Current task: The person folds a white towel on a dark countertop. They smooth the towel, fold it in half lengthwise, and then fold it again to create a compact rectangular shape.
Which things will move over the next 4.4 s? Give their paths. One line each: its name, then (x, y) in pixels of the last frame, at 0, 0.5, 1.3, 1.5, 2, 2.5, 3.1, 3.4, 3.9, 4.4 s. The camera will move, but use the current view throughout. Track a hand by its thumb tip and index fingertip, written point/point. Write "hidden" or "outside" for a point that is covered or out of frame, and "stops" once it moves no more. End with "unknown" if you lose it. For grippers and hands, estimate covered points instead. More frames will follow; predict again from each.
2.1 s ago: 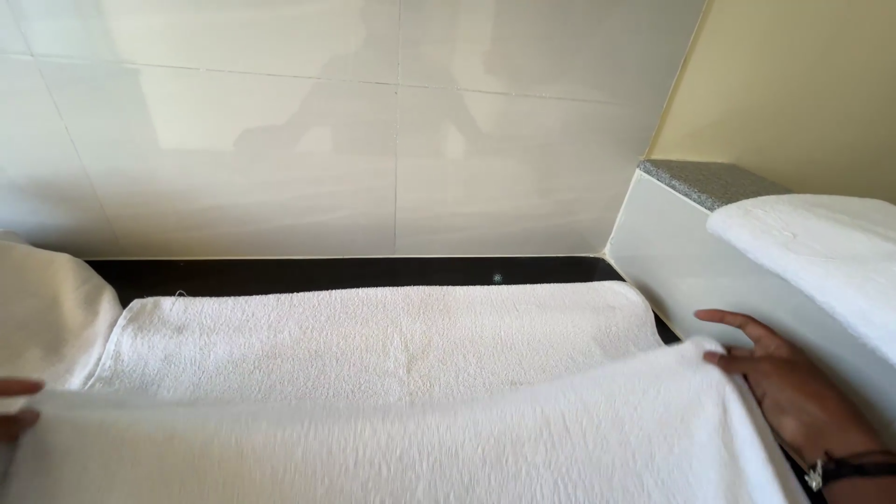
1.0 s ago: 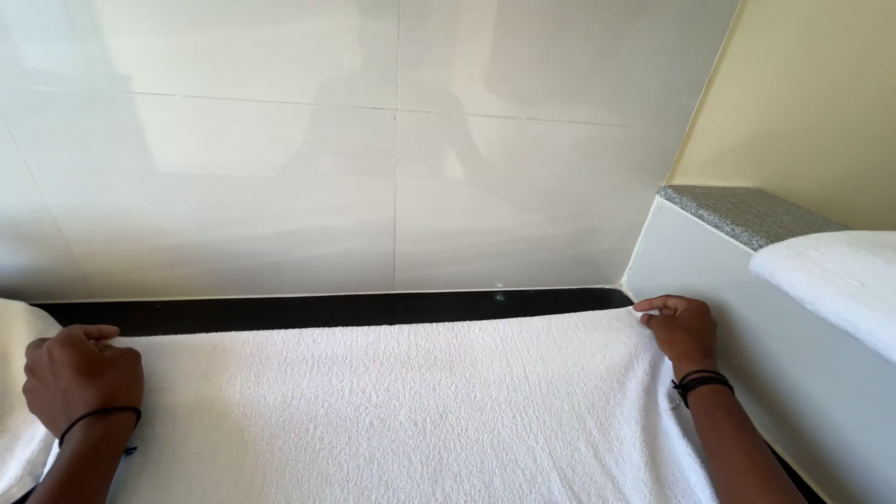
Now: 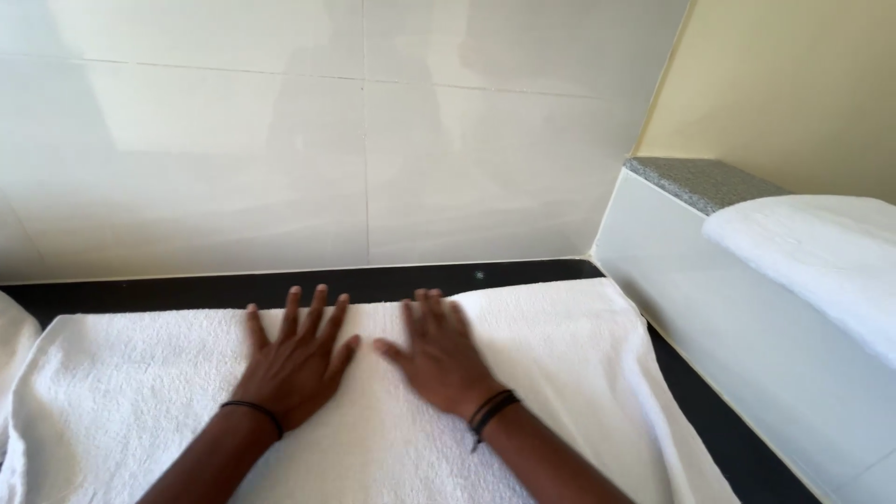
left hand: (356, 341)/(342, 288) (129, 360)/(101, 309) (306, 297)/(277, 274) (213, 297)/(171, 281) (365, 307)/(297, 288) (306, 288)/(258, 268) unknown
right hand: (382, 345)/(411, 300) (548, 316)/(564, 287) (549, 316)/(565, 286) (549, 315)/(564, 285) (549, 316)/(564, 287) (551, 317)/(567, 287) (322, 325)/(353, 284) (307, 340)/(332, 298) (561, 300)/(573, 273) (575, 297)/(592, 277)

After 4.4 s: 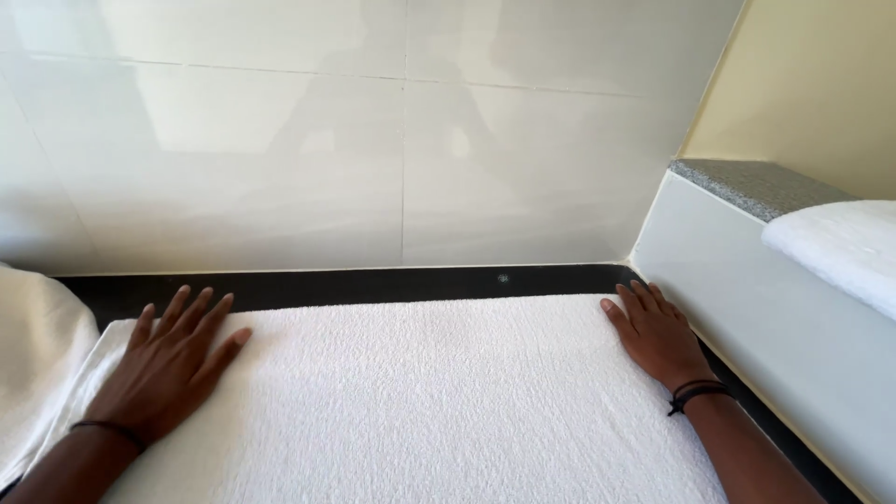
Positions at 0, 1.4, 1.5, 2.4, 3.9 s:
left hand: (243, 333)/(223, 290) (325, 302)/(293, 272) (325, 305)/(291, 275) (320, 304)/(287, 278) (307, 314)/(215, 308)
right hand: (610, 307)/(628, 287) (589, 302)/(615, 276) (540, 307)/(569, 270) (503, 348)/(536, 301) (595, 331)/(613, 296)

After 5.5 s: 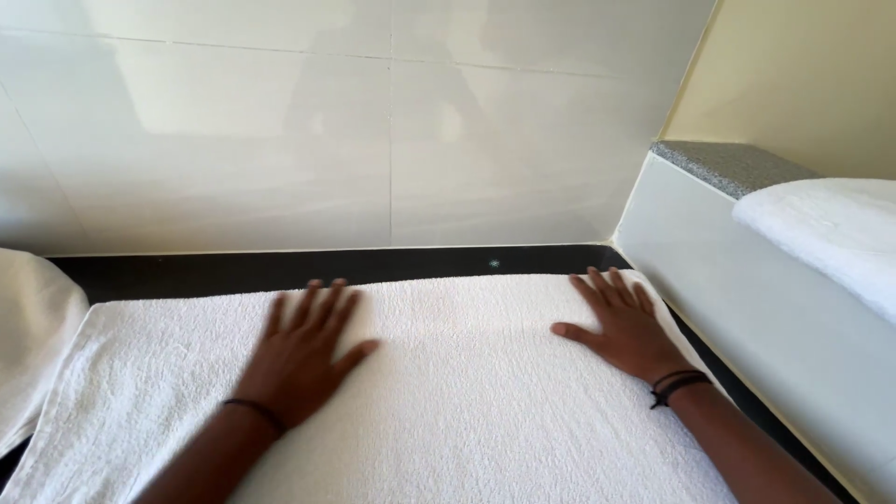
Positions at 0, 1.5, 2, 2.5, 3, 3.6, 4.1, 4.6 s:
white terry towel: (386, 395) (386, 396) (401, 380) (394, 393) stops
left hand: (373, 346)/(350, 288) outside (107, 312)/(124, 301) (402, 315)/(397, 266) (315, 307)/(293, 268) (233, 299)/(162, 275) (423, 336)/(387, 289) (196, 302)/(135, 275)
right hand: (554, 330)/(576, 277) (709, 272)/(696, 236) (651, 282)/(628, 265) (376, 314)/(401, 282) (523, 307)/(557, 274) (610, 304)/(635, 274) (612, 305)/(636, 275) (598, 304)/(624, 270)

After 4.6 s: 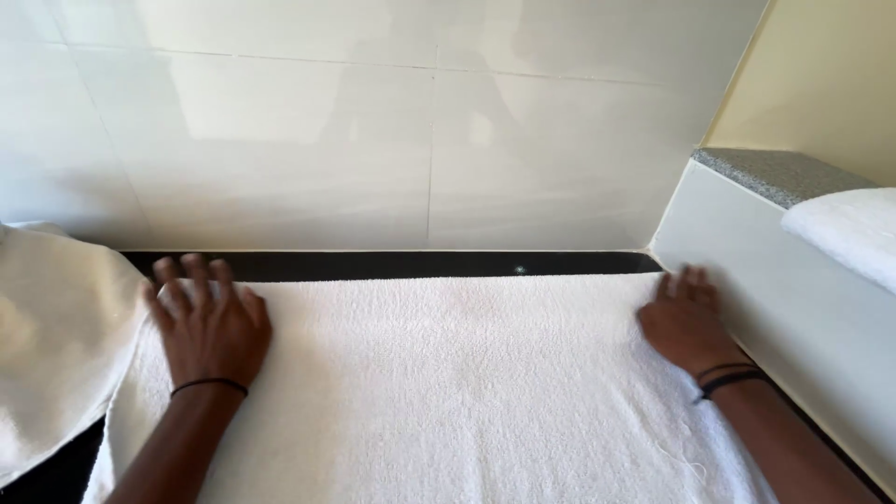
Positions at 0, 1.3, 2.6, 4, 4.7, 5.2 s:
left hand: (244, 290)/(191, 263) (303, 304)/(278, 276) (440, 352)/(409, 271) (338, 355)/(290, 295) (237, 291)/(203, 269) (443, 339)/(433, 282)
right hand: (628, 310)/(654, 277) (537, 339)/(589, 277) (472, 351)/(481, 270) (586, 340)/(605, 283) (590, 293)/(615, 255) (463, 360)/(490, 291)

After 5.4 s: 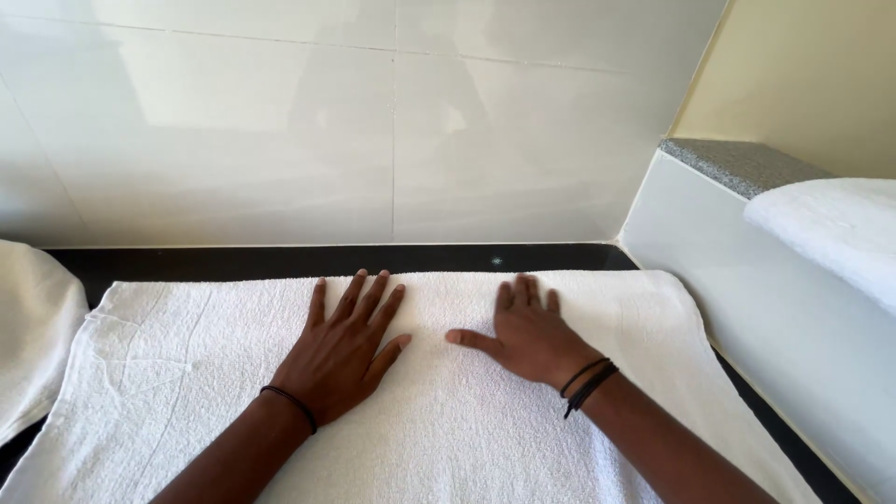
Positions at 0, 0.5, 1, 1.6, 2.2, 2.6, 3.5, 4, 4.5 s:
left hand: (407, 342)/(398, 286) (405, 345)/(404, 287) (363, 311)/(282, 278) (250, 327)/(216, 276) (292, 328)/(271, 229) (416, 353)/(386, 278) (474, 347)/(439, 253) (489, 343)/(458, 267) (500, 339)/(473, 270)
right hand: (449, 339)/(504, 285) (449, 347)/(469, 278) (568, 298)/(603, 266) (565, 297)/(601, 267) (560, 299)/(592, 257) (522, 336)/(532, 265) (495, 337)/(501, 257) (501, 335)/(501, 258) (535, 340)/(538, 268)

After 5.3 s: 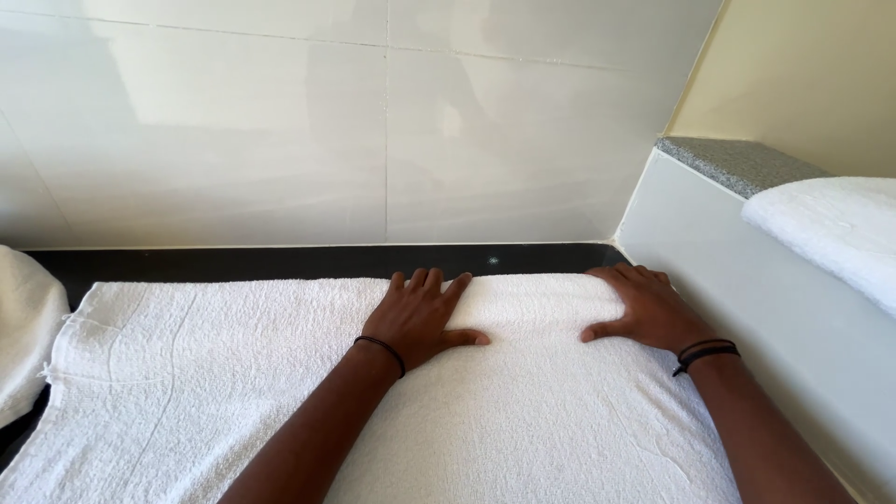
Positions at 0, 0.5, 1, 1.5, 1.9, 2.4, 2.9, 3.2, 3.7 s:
left hand: (489, 346)/(461, 277) (393, 306)/(353, 254) (262, 365)/(216, 295) (246, 384)/(203, 303) (229, 367)/(178, 288) (270, 358)/(234, 265) unknown
right hand: (574, 342)/(586, 274) (578, 338)/(600, 267) (574, 340)/(596, 283) (577, 339)/(601, 290) (579, 336)/(598, 279) (555, 331)/(586, 253) (501, 363)/(535, 291) (604, 336)/(646, 298) (274, 380)/(328, 282)

